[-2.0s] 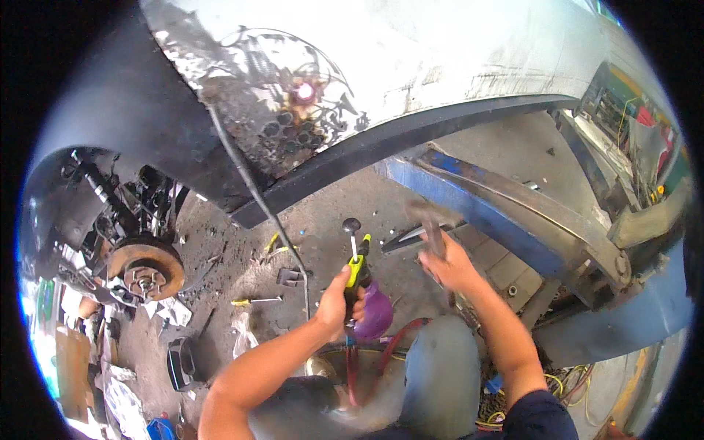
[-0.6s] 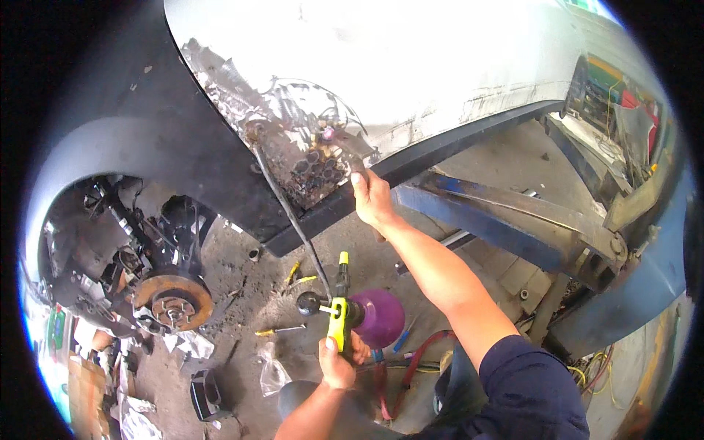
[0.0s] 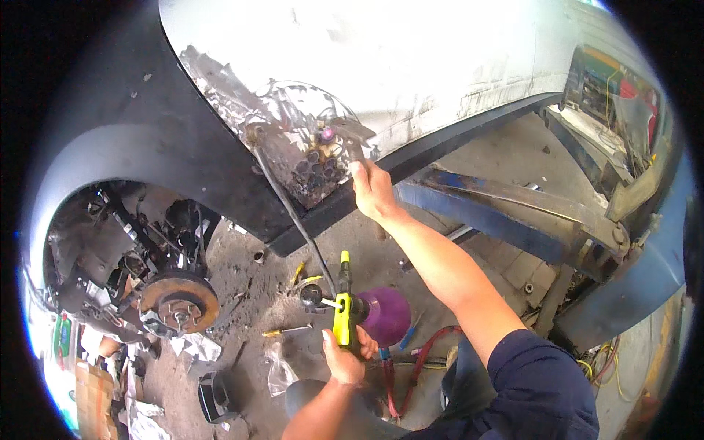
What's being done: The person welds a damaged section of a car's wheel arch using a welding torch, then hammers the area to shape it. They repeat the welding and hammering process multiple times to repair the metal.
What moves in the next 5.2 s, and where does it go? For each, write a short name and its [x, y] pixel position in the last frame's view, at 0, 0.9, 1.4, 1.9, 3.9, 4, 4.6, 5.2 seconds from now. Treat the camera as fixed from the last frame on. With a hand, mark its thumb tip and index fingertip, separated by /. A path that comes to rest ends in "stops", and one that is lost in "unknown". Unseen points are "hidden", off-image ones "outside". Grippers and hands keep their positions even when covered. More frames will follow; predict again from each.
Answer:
purple pump sprayer with yellow-green handle: [366, 313] [372, 314] [371, 314] [369, 314] [381, 242] [381, 243] [386, 246] [390, 246]
metal body hammer: [359, 165] [366, 163] [371, 166] [367, 175] [477, 261] stops
left hand: [314, 326]/[359, 343] [334, 320]/[367, 337] [340, 318]/[367, 334] [343, 329]/[367, 338] [398, 249]/[416, 260] [399, 249]/[417, 261] [400, 253]/[419, 263] [407, 255]/[425, 264]
right hand: [354, 165]/[353, 171] [361, 159]/[360, 166] [362, 166]/[362, 175] [358, 173]/[359, 173] [490, 228]/[473, 250] stops

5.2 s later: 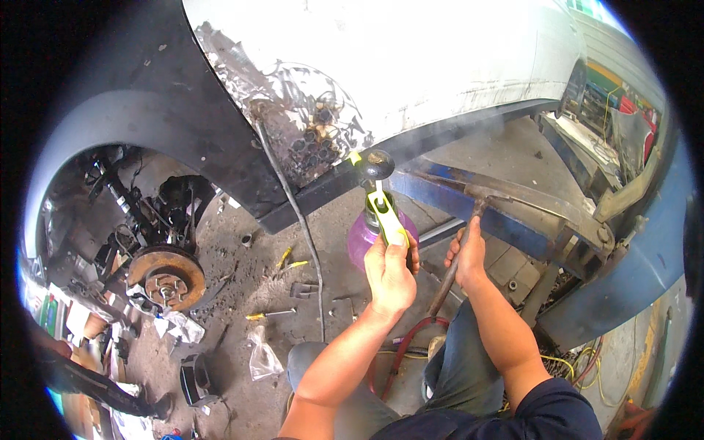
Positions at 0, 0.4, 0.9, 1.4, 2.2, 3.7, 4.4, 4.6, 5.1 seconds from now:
purple pump sprayer with yellow-green handle: [378, 222] [382, 225] [369, 225] [375, 238] [337, 273] [364, 285] [378, 284] stops
metal body hammer: [462, 249] [462, 248] [461, 248] [455, 236] [356, 161] [416, 246] [448, 318] [446, 318] [444, 306]
left hand: [394, 231]/[411, 242] [399, 233]/[414, 243] [383, 234]/[399, 240] [357, 244]/[380, 262] [307, 287]/[335, 295] [368, 278]/[366, 292] [384, 289]/[375, 295] [387, 297]/[381, 296] [402, 343]/[401, 341]
right hand: [479, 217]/[460, 237] [479, 217]/[461, 237] [478, 218]/[460, 237] [458, 211]/[447, 234] [353, 158]/[354, 163] [407, 241]/[422, 246] [442, 319]/[445, 310] [450, 330]/[452, 323] [437, 338]/[440, 332]

